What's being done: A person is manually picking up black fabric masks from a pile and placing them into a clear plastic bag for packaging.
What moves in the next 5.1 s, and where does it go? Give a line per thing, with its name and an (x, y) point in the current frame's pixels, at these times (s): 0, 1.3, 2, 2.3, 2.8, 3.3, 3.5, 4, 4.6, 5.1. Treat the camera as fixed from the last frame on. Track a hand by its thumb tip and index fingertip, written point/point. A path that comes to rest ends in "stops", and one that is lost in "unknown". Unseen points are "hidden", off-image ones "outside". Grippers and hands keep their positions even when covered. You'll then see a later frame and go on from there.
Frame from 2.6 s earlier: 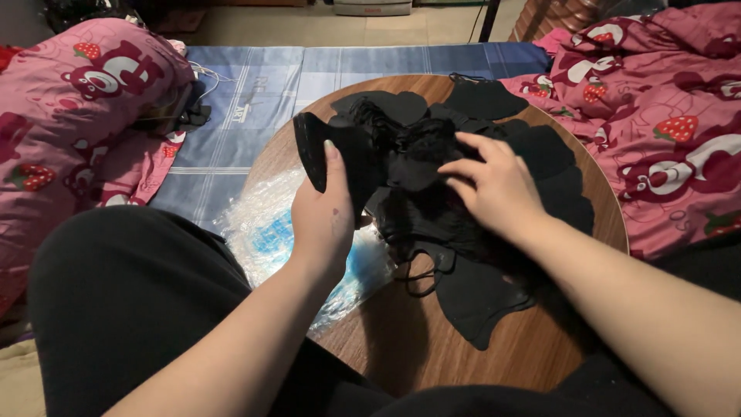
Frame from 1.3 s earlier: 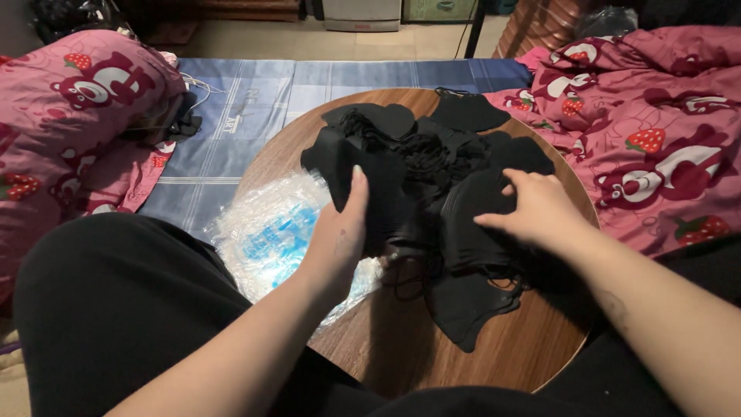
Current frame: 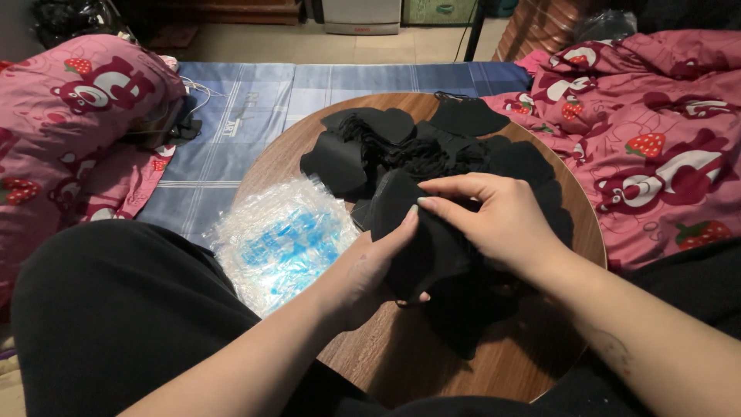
stack of black fabric masks: (408, 237) (411, 235) (406, 221) (389, 219) (381, 220) stops
black fabric mask: hidden hidden hidden (475, 230) (475, 230) (474, 225) (475, 224) (493, 197) (450, 213) (423, 225)
left hand: (423, 208)/(432, 232) (431, 228)/(428, 254) (407, 191)/(416, 237) (371, 163)/(376, 213) (371, 172)/(374, 223) (378, 173)/(383, 223) (383, 168)/(387, 221) (374, 183)/(394, 221) (391, 178)/(399, 227) (396, 183)/(408, 225)
right hand: (424, 200)/(421, 181) (408, 220)/(395, 173) (430, 227)/(420, 182) (452, 214)/(455, 188) (470, 230)/(491, 182) (468, 230)/(488, 176) (467, 230)/(480, 179) (507, 161)/(516, 174) (458, 181)/(467, 158) (444, 190)/(437, 168)

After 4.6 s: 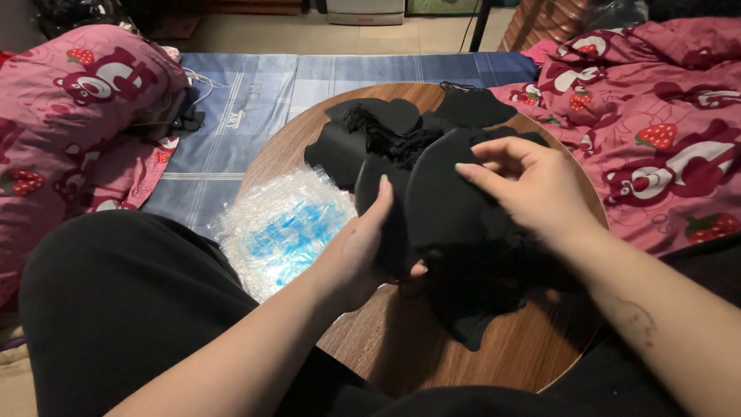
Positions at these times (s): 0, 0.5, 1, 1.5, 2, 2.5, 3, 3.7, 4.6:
stack of black fabric masks: (388, 214) (387, 212) (391, 213) (421, 226) (423, 227) (418, 221) (423, 235) (416, 208) (457, 207)
black fabric mask: (457, 203) (430, 215) (432, 216) (430, 221) (432, 223) hidden hidden hidden hidden
left hand: (397, 167)/(405, 217) (403, 172)/(413, 216) (411, 176)/(424, 217) (436, 201)/(440, 226) (442, 208)/(440, 227) (445, 223)/(437, 243) (435, 228)/(429, 265) (405, 170)/(410, 208) (365, 212)/(329, 218)
right hand: (465, 171)/(474, 148) (450, 181)/(444, 157) (450, 179)/(442, 159) (439, 185)/(431, 166) (437, 188)/(428, 170) (418, 205)/(411, 159) (406, 225)/(395, 184) (463, 233)/(453, 195) (471, 158)/(466, 186)

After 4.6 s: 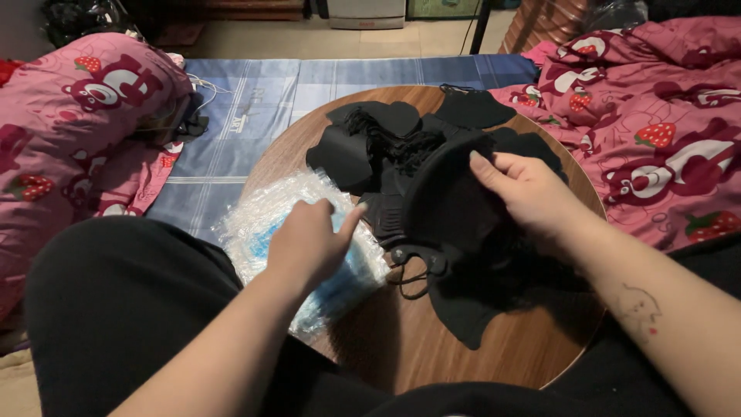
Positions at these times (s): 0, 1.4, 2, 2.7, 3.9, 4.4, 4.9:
stack of black fabric masks: (454, 206) (435, 257) (452, 223) (463, 252) (424, 230) (423, 231) (424, 238)
clear plastic bag: (324, 264) (368, 223) (376, 222) (390, 230) (417, 190) (415, 185) (411, 184)
left hand: (363, 212)/(328, 219) (365, 190)/(365, 200) (368, 197)/(365, 165) (369, 175)/(366, 187) (398, 192)/(409, 181) (397, 190)/(409, 186) (399, 193)/(413, 191)
right hand: (466, 158)/(462, 186) (427, 225)/(437, 244) (454, 178)/(447, 199) (453, 202)/(453, 223) (422, 222)/(413, 211) (422, 226)/(414, 213) (427, 225)/(417, 219)

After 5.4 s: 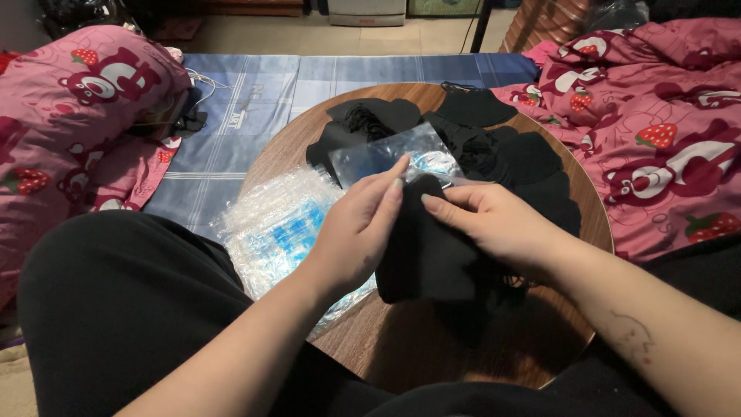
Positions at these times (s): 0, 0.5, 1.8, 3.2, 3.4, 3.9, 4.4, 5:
stack of black fabric masks: (428, 246) (446, 221) (435, 205) (433, 220) (427, 228) (381, 150) (459, 186) (406, 180)
clear plastic bag: (394, 164) (400, 152) (420, 182) (442, 212) (438, 222) (383, 144) (461, 177) (395, 172)
left hand: (397, 184)/(408, 156) (420, 210)/(432, 175) (464, 243)/(471, 206) (393, 191)/(387, 216) (409, 201)/(406, 226) (342, 152)/(359, 154) (407, 168)/(430, 199) (380, 169)/(404, 182)
right hand: (422, 206)/(416, 220) (451, 171)/(435, 180) (443, 196)/(440, 203) (423, 209)/(425, 212) (414, 213)/(418, 217) (513, 125)/(451, 162) (486, 144)/(470, 151) (450, 183)/(436, 183)

